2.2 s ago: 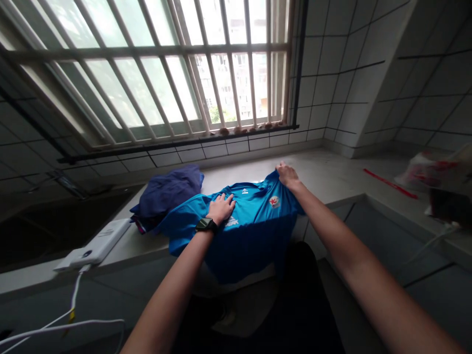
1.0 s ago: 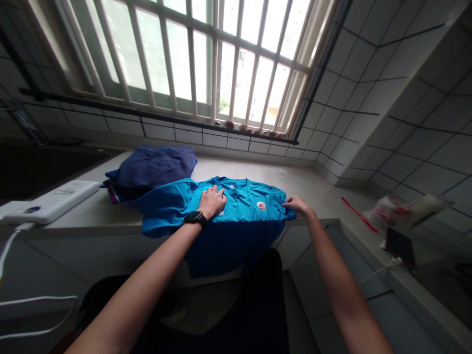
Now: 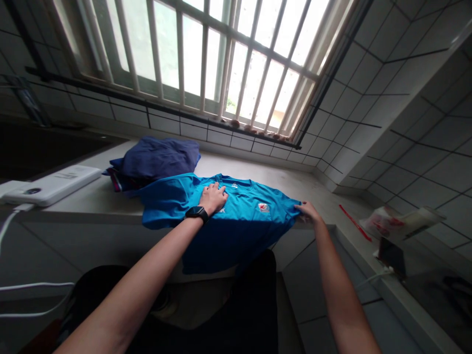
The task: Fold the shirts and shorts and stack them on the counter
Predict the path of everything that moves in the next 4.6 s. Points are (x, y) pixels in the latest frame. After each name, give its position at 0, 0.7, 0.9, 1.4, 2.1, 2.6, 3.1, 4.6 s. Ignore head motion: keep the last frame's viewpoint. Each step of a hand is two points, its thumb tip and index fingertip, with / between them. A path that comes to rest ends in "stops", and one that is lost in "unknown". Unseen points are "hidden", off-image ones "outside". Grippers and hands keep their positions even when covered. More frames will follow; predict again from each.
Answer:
right hand: (295, 206)/(298, 202) (302, 201)/(306, 197) (309, 207)/(308, 199) (293, 204)/(291, 202) (266, 194)/(265, 187) (246, 194)/(247, 187) stops

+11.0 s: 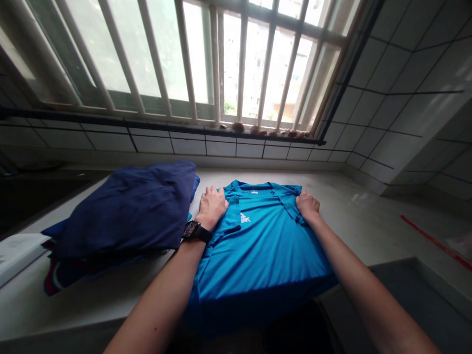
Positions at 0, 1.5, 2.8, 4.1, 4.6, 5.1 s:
turquoise T-shirt: (258, 248) (260, 264) (249, 247) (258, 228) (262, 239) (260, 235)
left hand: (224, 201)/(220, 195) (233, 194)/(237, 193) (225, 194)/(229, 194) (217, 217)/(224, 211) (202, 270)/(210, 259) (224, 249)/(226, 232)

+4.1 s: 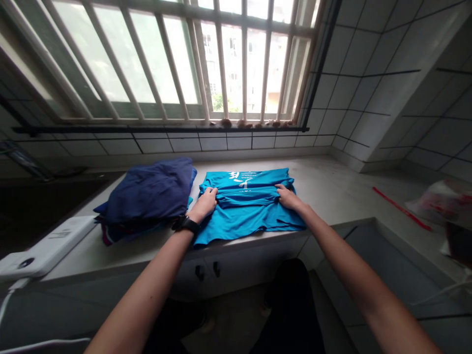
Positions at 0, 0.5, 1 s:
left hand: (212, 200)/(218, 196) (201, 233)/(207, 226) (218, 222)/(220, 210)
right hand: (280, 197)/(273, 198) (300, 221)/(289, 216) (278, 210)/(279, 200)

